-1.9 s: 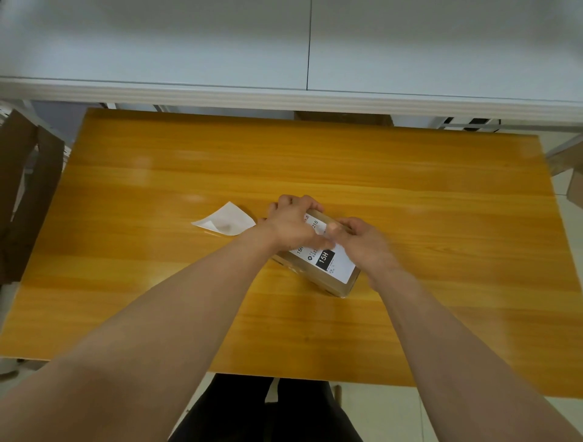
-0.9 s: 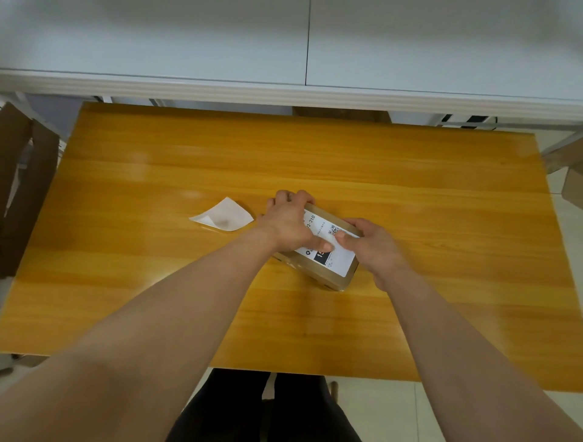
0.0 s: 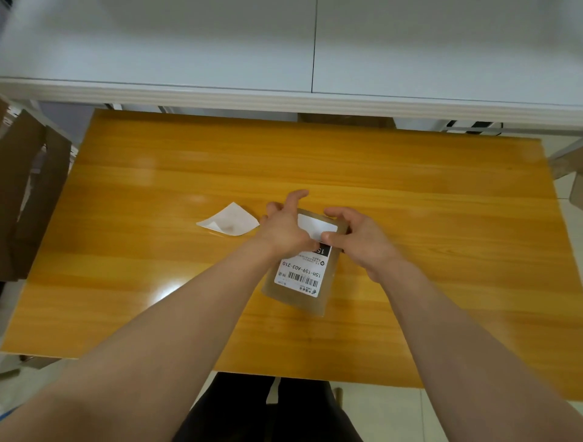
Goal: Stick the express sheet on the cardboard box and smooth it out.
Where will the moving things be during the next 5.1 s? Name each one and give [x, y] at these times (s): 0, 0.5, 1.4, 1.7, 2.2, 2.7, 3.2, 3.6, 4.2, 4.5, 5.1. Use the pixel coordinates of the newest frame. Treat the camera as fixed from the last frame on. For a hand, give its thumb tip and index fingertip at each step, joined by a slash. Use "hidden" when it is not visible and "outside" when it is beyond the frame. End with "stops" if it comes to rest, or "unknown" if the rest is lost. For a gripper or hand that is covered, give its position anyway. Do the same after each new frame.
small cardboard box with white shipping label: [305, 262] [305, 262] [309, 263] [313, 262] [316, 259] [314, 253] [314, 255] [314, 256] [303, 243] stops
left hand: [320, 244]/[304, 196] [310, 224]/[312, 212] [329, 230]/[319, 212] [305, 214]/[312, 214] [300, 209]/[310, 208] [308, 225]/[295, 208] [300, 219]/[296, 210] [289, 213]/[297, 209] [271, 232]/[258, 206] [297, 244]/[294, 199] [277, 207]/[291, 200]
right hand: [321, 237]/[324, 211] [319, 227]/[321, 214] [318, 218]/[318, 216] [315, 206]/[316, 214] [323, 207]/[331, 203] [304, 226]/[326, 199] [303, 209]/[325, 202] [320, 206]/[322, 201] [308, 241]/[322, 220] [288, 242]/[314, 215] [292, 232]/[313, 212]

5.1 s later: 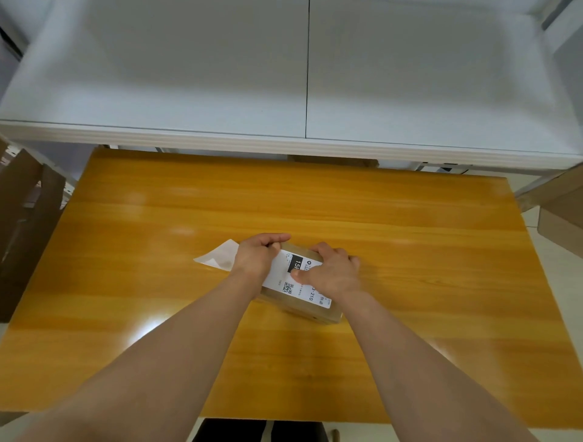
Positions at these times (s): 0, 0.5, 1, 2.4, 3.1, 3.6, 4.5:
small cardboard box with white shipping label: [300, 281] [302, 285] [302, 284] [304, 290] [302, 289] [304, 290] [306, 251]
left hand: [277, 244]/[290, 237] [304, 286]/[291, 243] [289, 259]/[289, 251] [335, 293]/[313, 253] [323, 264]/[312, 258] [297, 258]/[314, 253] [286, 239]/[263, 228]
right hand: [292, 268]/[310, 248] [288, 263]/[310, 253] [307, 249]/[309, 256] [315, 270]/[315, 253] [330, 260]/[321, 250] [312, 274]/[317, 255] [327, 252]/[332, 254]

